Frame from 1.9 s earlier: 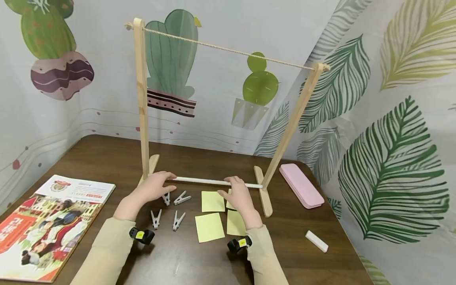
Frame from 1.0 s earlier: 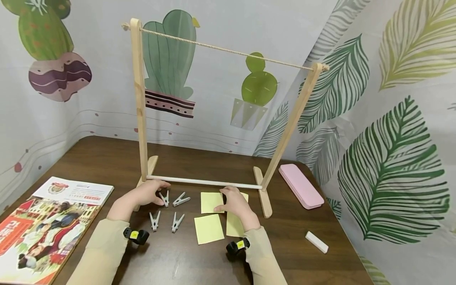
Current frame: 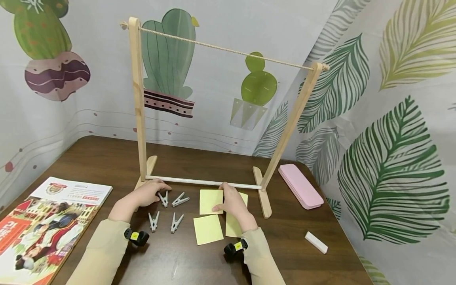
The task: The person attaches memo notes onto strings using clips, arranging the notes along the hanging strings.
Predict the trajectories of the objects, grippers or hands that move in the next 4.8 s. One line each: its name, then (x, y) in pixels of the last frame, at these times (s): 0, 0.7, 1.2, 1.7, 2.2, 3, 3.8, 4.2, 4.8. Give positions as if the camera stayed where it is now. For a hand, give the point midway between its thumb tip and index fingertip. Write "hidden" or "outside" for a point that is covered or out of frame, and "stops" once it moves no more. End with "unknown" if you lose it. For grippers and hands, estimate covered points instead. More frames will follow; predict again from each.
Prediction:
yellow memo note: (211, 201) (214, 191) (214, 193) (214, 192) (215, 191) (214, 189) (208, 177) (203, 163) (185, 129)
gray clothespin clip: (164, 199) (166, 200) (166, 201) (165, 200) (164, 197) (172, 183) (174, 157) (175, 142) (168, 99)
left hand: (165, 195) (166, 197) (164, 199) (162, 198) (165, 192) (174, 179) (178, 153) (179, 140) (172, 92)
right hand: (216, 199) (219, 190) (216, 194) (216, 193) (217, 192) (217, 189) (214, 177) (209, 164) (193, 131)

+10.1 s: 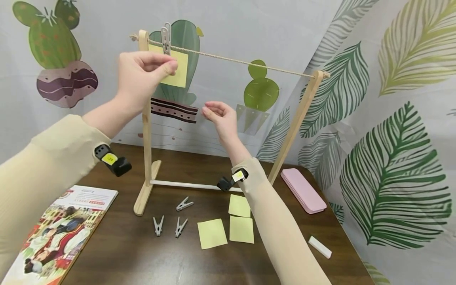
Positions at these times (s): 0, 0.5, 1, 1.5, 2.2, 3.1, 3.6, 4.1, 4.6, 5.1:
left hand: (178, 61) (183, 106) (190, 149) (190, 169) (190, 186) (190, 200) (189, 205) stops
right hand: (205, 106) (216, 129) (225, 152) (234, 169) (240, 186) (241, 199) (241, 203) stops

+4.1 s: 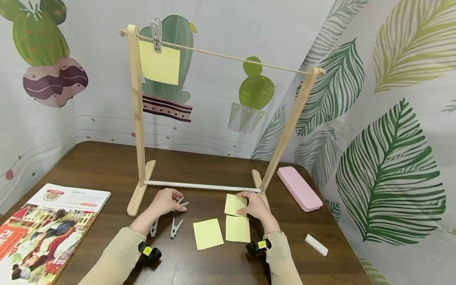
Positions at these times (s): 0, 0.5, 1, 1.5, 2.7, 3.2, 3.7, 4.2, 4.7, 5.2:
yellow memo note: (236, 205) (236, 204) (236, 203) (237, 203) (237, 201) (236, 197) (235, 198) (234, 197) (230, 195) (223, 192)
gray clothespin clip: (182, 203) (182, 203) (182, 202) (182, 202) (182, 201) (183, 200) (183, 199) (183, 199) (183, 200) (183, 192)
left hand: (184, 204) (184, 204) (185, 205) (184, 204) (184, 203) (184, 203) (184, 202) (184, 201) (186, 200) (186, 192)
right hand: (237, 204) (237, 202) (236, 202) (239, 198) (242, 194) (243, 195) (242, 194) (241, 195) (238, 193) (231, 190)

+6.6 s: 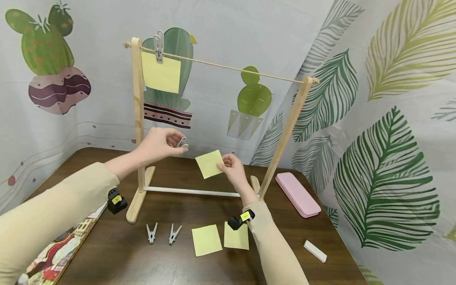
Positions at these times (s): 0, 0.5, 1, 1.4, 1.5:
yellow memo note: (210, 164) (206, 138) (202, 116) (202, 101) (202, 97)
gray clothespin clip: (182, 143) (189, 110) (192, 71) (200, 48) (199, 42)
left hand: (186, 145) (192, 111) (196, 73) (203, 53) (204, 48)
right hand: (219, 163) (216, 137) (212, 117) (212, 102) (211, 99)

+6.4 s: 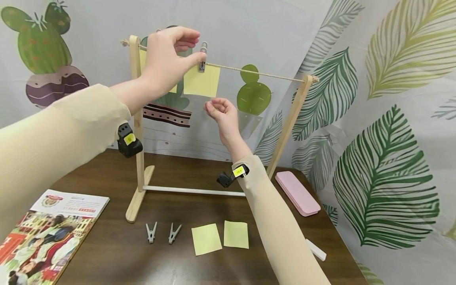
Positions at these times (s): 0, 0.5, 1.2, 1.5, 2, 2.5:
left hand: (203, 44) (206, 84) (193, 137) (182, 154) (171, 181) (166, 201)
right hand: (210, 102) (213, 115) (214, 145) (213, 160) (209, 182) (200, 202)

